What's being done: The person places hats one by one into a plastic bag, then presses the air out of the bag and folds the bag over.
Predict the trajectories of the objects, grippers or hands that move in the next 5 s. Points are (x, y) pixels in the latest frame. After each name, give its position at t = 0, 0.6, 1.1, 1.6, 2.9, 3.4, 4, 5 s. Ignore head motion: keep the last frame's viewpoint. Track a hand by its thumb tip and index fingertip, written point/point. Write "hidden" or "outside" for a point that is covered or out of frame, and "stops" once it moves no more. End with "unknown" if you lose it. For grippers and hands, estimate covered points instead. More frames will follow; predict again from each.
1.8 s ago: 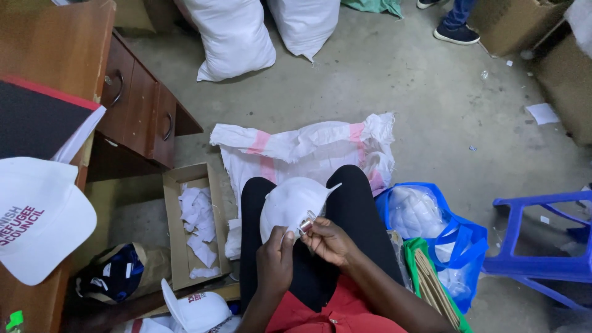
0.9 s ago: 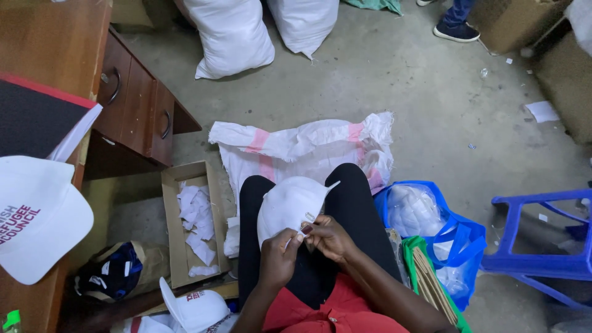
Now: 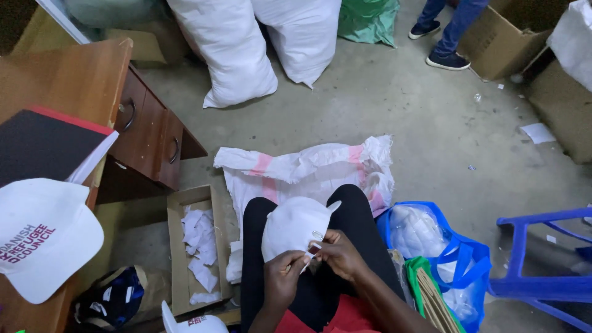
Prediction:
white logo cap: (296, 228) (294, 238) (295, 229) (295, 233) (304, 227) (309, 224) (306, 231) (304, 236)
left hand: (308, 261)/(308, 257) (309, 266)/(305, 267) (309, 260)/(303, 249) (293, 263)/(293, 255) (300, 253)/(292, 248) (310, 260)/(295, 254) (305, 262)/(295, 268) (301, 270)/(295, 275)
right hand: (312, 245)/(309, 244) (304, 263)/(303, 260) (308, 261)/(300, 240) (307, 264)/(304, 250) (307, 263)/(309, 247) (315, 248)/(318, 237) (314, 253)/(313, 247) (311, 256)/(309, 253)

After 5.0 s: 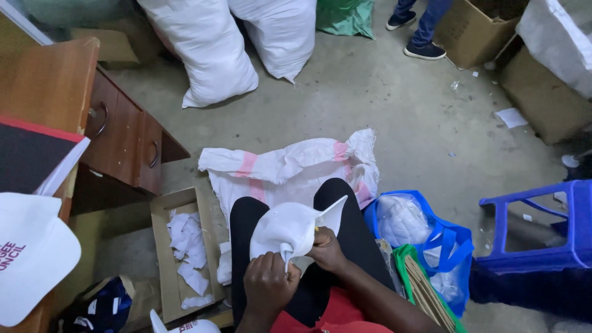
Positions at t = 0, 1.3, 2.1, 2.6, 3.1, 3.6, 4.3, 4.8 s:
white logo cap: (289, 230) (304, 261) (303, 273) (263, 265) (259, 261) (266, 247) (253, 240) (251, 242)
white logo cap: (190, 327) (190, 327) (190, 327) (190, 327) (190, 327) (190, 327) (190, 327) outside
left hand: (287, 264)/(281, 269) (253, 235)/(265, 245) (277, 247)/(286, 235) (227, 229)/(236, 243) (208, 230)/(221, 227) (238, 220)/(238, 215) (225, 288)/(220, 276) (131, 314)/(129, 313)
right hand: (297, 250)/(295, 247) (341, 221)/(330, 207) (320, 266)/(328, 259) (273, 225)/(276, 237) (274, 211)/(276, 226) (280, 207)/(281, 217) (277, 279)/(267, 244) (275, 268)/(267, 251)

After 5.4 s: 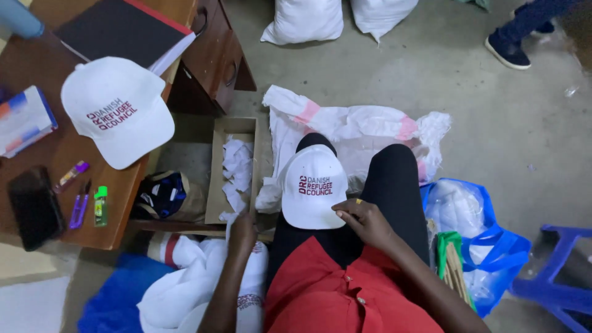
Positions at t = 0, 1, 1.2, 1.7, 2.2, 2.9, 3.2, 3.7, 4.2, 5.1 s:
white logo cap: (242, 242) (329, 192) (323, 196) (308, 196) (302, 197) hidden hidden hidden hidden hidden
white logo cap: (248, 298) (248, 298) (248, 298) (248, 298) (224, 308) (333, 209) (331, 214) (326, 207) (301, 202) (305, 207)
white logo cap: hidden hidden hidden hidden hidden hidden hidden hidden (233, 273) (227, 230)
left hand: (250, 229)/(251, 225) (310, 181)/(302, 161) (301, 174)/(301, 160) (275, 187)/(282, 177) (231, 284)/(236, 273) (299, 203)/(288, 175) (315, 193)/(306, 167) (306, 184)/(311, 165) (234, 273)/(232, 260) (206, 224)/(205, 222)
right hand: (338, 216)/(333, 212) (345, 225)/(346, 209) (323, 237)/(319, 250) (312, 225)/(307, 208) (323, 223)/(320, 218) (350, 223)/(343, 212) (328, 251)/(316, 247) (311, 215)/(318, 173) (327, 222)/(322, 208) (311, 244)/(306, 231)

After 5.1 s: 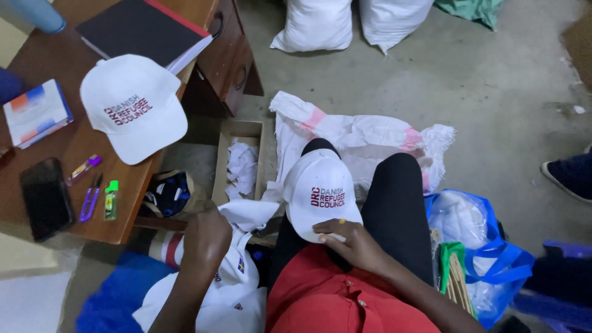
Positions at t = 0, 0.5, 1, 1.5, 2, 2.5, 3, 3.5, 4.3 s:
white logo cap: (239, 227) (326, 207) (326, 218) (326, 212) (331, 209) (322, 212) (315, 210) (313, 210) hidden
white logo cap: hidden hidden hidden hidden hidden hidden (185, 287) (237, 223) (323, 223)
left hand: (219, 219)/(217, 218) (305, 211)/(303, 183) (301, 174)/(301, 185) (295, 164)/(299, 175) (325, 189)/(318, 171) (314, 194)/(309, 174) (200, 270)/(194, 264) (265, 251)/(268, 243) (317, 177)/(315, 180)
right hand: (321, 242)/(316, 230) (335, 228)/(329, 223) (353, 186)/(346, 186) (353, 177)/(345, 193) (339, 181)/(340, 169) (331, 184)/(336, 173) (344, 202)/(347, 184) (296, 250)/(290, 213) (350, 218)/(366, 206)

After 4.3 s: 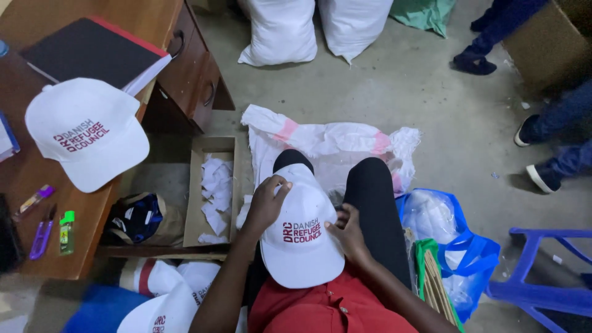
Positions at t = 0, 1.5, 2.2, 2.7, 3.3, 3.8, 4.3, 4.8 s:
white logo cap: (200, 280) (201, 293) (303, 243) (305, 236) (309, 238) (301, 239) (291, 233) (297, 233)
left hand: (289, 184)/(288, 187) (192, 273)/(194, 265) (263, 183)/(267, 202) (269, 191)/(274, 200) (288, 207)/(289, 190) (280, 218)/(279, 193) (219, 326)/(216, 312) (204, 328)/(204, 322)
right hand: (327, 222)/(342, 208) (303, 229)/(294, 209) (332, 212)/(330, 205) (346, 189)/(330, 204) (334, 184)/(322, 192) (308, 212)/(304, 186) (293, 213)/(296, 184) (295, 215)/(299, 187)

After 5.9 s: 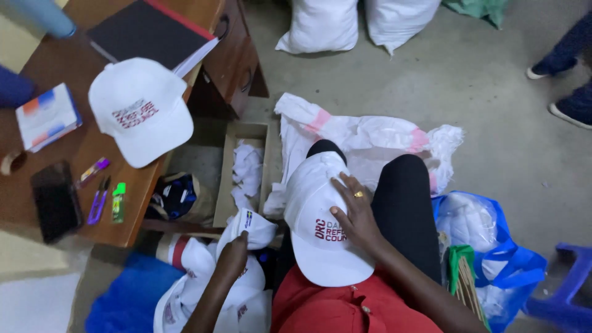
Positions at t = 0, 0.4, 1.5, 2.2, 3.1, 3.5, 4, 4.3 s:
white logo cap: (326, 225) (338, 228) hidden hidden hidden hidden hidden hidden
white logo cap: (246, 235) (254, 204) (324, 226) (328, 222) (329, 226) hidden hidden hidden
white logo cap: (227, 268) (227, 268) (227, 268) (232, 264) (235, 275) (328, 226) (340, 231) (337, 229)
left hand: (247, 241)/(246, 227) (228, 218)/(213, 188) (299, 216)/(285, 187) (249, 254)/(247, 254) (214, 250)/(222, 247) (275, 198)/(281, 186) (325, 237)/(321, 209) (266, 225)/(275, 216)
right hand: (333, 203)/(332, 176) (374, 201)/(360, 175) (316, 238)/(331, 191) (318, 235)/(324, 199) (357, 215)/(344, 190) (389, 225)/(373, 190) (364, 216)/(374, 198) (364, 213)/(355, 193)

